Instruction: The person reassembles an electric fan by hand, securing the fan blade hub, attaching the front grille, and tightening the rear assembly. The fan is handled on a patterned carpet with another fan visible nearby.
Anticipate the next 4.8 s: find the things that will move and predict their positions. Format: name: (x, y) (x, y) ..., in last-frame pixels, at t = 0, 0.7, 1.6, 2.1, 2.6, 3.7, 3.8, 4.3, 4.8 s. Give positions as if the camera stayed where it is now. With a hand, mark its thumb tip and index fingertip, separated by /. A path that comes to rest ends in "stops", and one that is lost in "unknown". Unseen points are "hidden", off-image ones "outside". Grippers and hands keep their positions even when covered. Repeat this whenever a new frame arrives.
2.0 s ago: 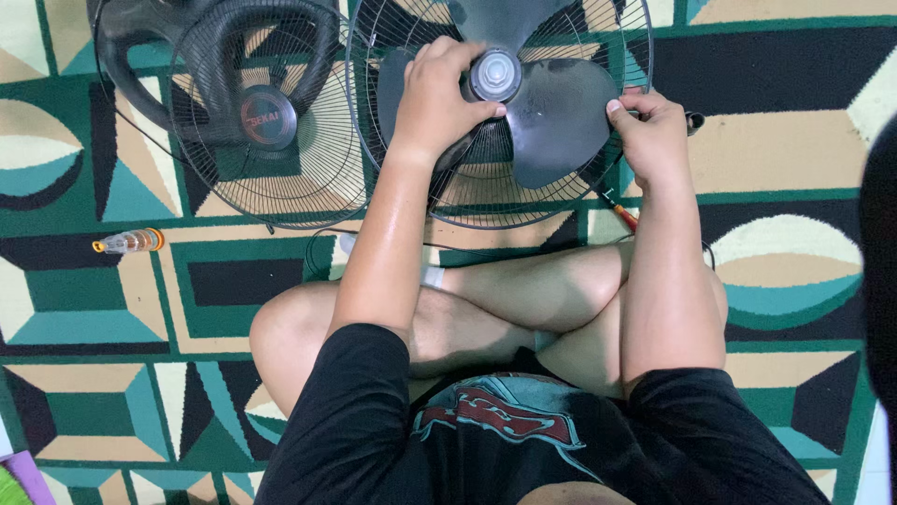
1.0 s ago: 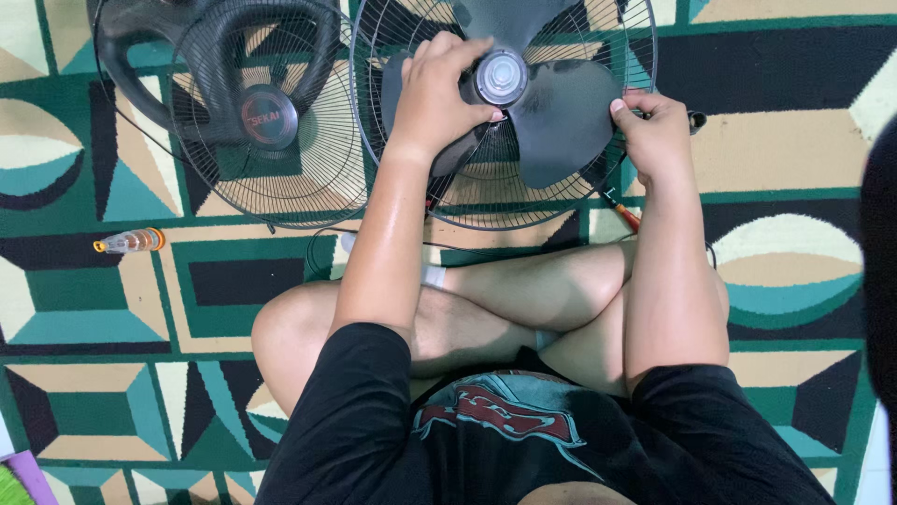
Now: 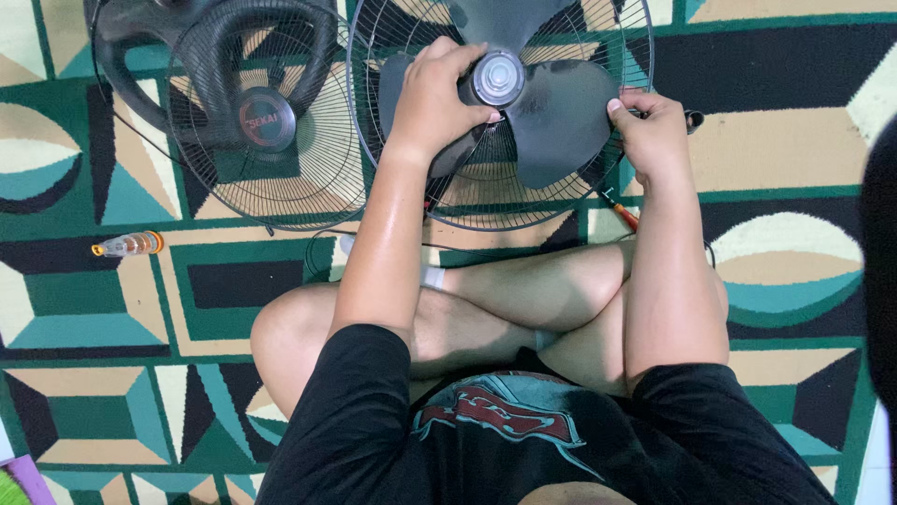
left hand: (494, 120)/(484, 56) (494, 119)/(473, 67) (494, 117)/(481, 57) (494, 116)/(477, 54) (494, 116)/(480, 66) (516, 103)/(521, 42) (510, 97)/(516, 54) (509, 84)/(496, 60) (497, 71)/(487, 66)

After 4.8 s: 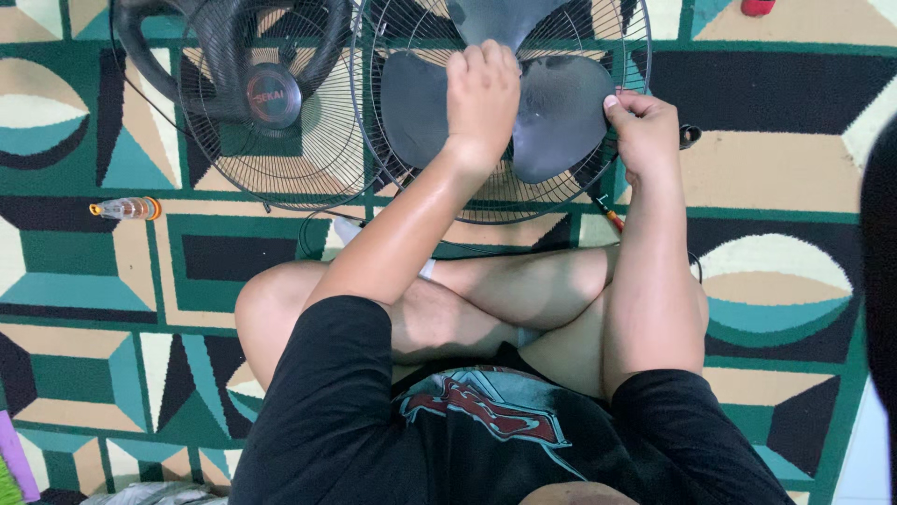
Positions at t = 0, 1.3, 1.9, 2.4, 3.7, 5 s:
grey three-blade fan propeller: (519, 81) (503, 81) (506, 103) (487, 94) (497, 105) (492, 98)
fan body with rear wire guard: (500, 95) (501, 100) (490, 114) (488, 107) (491, 121) (489, 118)
left hand: (501, 69)/(491, 62) (369, 152)/(362, 164) (396, 167)/(384, 169) (387, 159)/(380, 163) (389, 170)/(377, 169) (386, 162)/(375, 162)
right hand: (607, 99)/(604, 99) (606, 122)/(622, 109) (584, 143)/(611, 116) (591, 152)/(602, 141) (610, 112)/(623, 94) (565, 111)/(599, 59)

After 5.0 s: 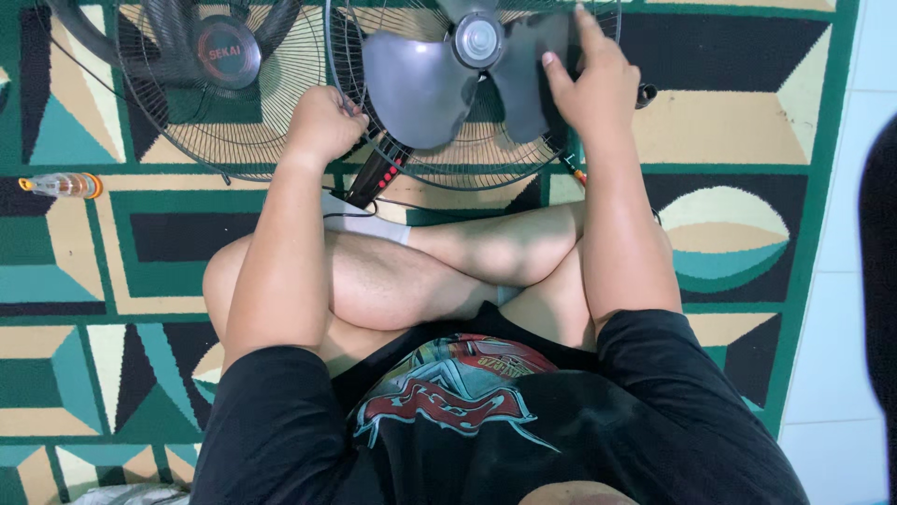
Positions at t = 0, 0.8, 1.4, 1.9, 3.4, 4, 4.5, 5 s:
left hand: (363, 119)/(351, 119) (363, 122)/(347, 121) (365, 124)/(348, 124) (377, 135)/(362, 132) (357, 119)/(346, 113) stops
right hand: (548, 60)/(582, 6) (548, 84)/(549, 74) (585, 58)/(583, 59) (579, 63)/(589, 38) (520, 226)/(508, 214) (560, 83)/(555, 78) (566, 70)/(567, 61) (579, 63)/(600, 19)

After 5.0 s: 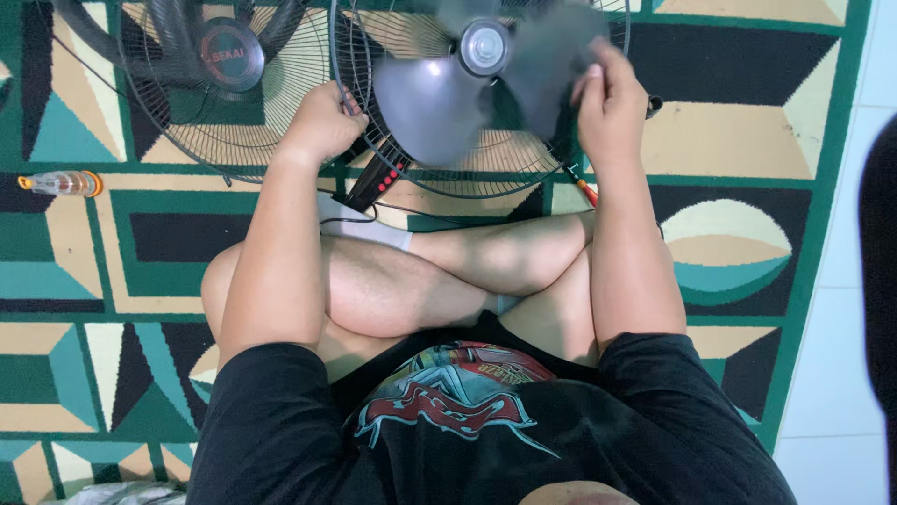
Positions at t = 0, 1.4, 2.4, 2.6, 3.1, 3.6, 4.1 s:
grey three-blade fan propeller: (484, 55) (484, 65) (482, 64) (495, 65) (492, 54) (501, 62) (492, 52)
fan body with rear wire guard: (478, 77) (476, 82) (475, 80) (484, 83) (489, 74) (498, 77) (488, 67)
left hand: (363, 119)/(353, 114) (364, 120)/(357, 113) (366, 83)/(346, 88) (372, 72)/(355, 82) (363, 91)/(374, 79) (452, 192)/(433, 164) (476, 185)/(465, 172)
right hand: (589, 73)/(612, 32) (638, 65)/(674, 39) (631, 95)/(664, 80) (669, 58)/(647, 64) (595, 105)/(594, 92) (621, 75)/(611, 65) (642, 43)/(621, 33)

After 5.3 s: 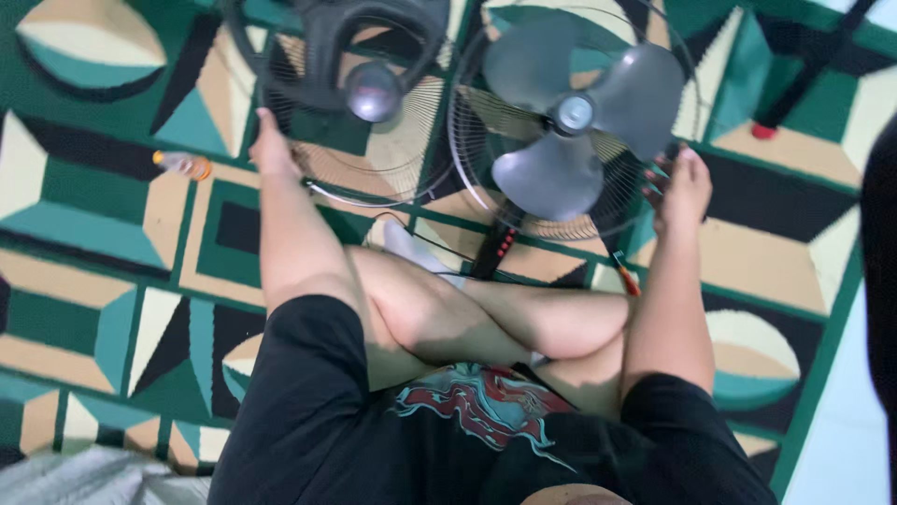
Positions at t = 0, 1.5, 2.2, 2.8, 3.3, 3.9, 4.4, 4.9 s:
grey three-blade fan propeller: (572, 115) (548, 135) (554, 135) (556, 149) (552, 140) stops
fan body with rear wire guard: (572, 123) (550, 150) (556, 155) (565, 166) (553, 155) stops
front wire grille with Sekai badge: (370, 95) (390, 84) (581, 139) (585, 147) (563, 140) stops
left hand: (260, 106)/(276, 126) (283, 48)/(314, 77) (441, 125)/(459, 133) (456, 141)/(461, 132) (443, 150)/(442, 148) (432, 161)/(434, 158) (434, 154)/(438, 135) (434, 150)/(435, 133)
right hand: (686, 152)/(679, 146) (624, 202)/(654, 197) (687, 190)/(680, 175) (709, 183)/(709, 169) (665, 165)/(681, 153) (661, 154)/(677, 143) (660, 154)/(673, 144) (656, 163)/(669, 154)

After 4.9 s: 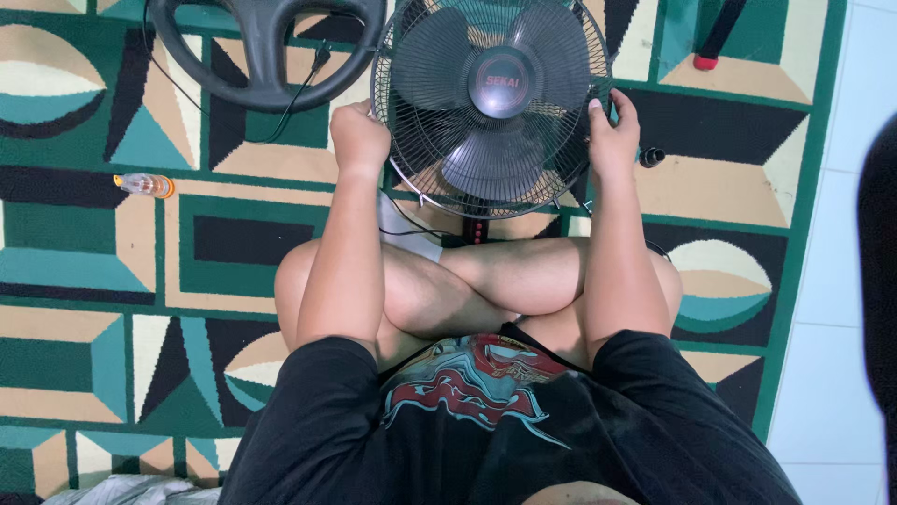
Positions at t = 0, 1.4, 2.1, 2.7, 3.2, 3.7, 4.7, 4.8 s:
fan body with rear wire guard: (491, 104) (491, 111) (487, 117) (487, 116) (487, 117) (487, 116) (496, 117) (496, 121)
left hand: (370, 117)/(369, 99) (378, 125)/(383, 113) (431, 120)/(382, 111) (431, 123)/(380, 114) (432, 124)/(387, 116) (433, 124)/(385, 119) (441, 121)/(388, 114) (440, 122)/(386, 116)
right hand: (595, 100)/(608, 90) (586, 106)/(582, 116) (582, 112)/(592, 109) (579, 120)/(625, 63) (578, 116)/(611, 68) (585, 116)/(610, 66) (587, 106)/(588, 110) (586, 106)/(587, 111)

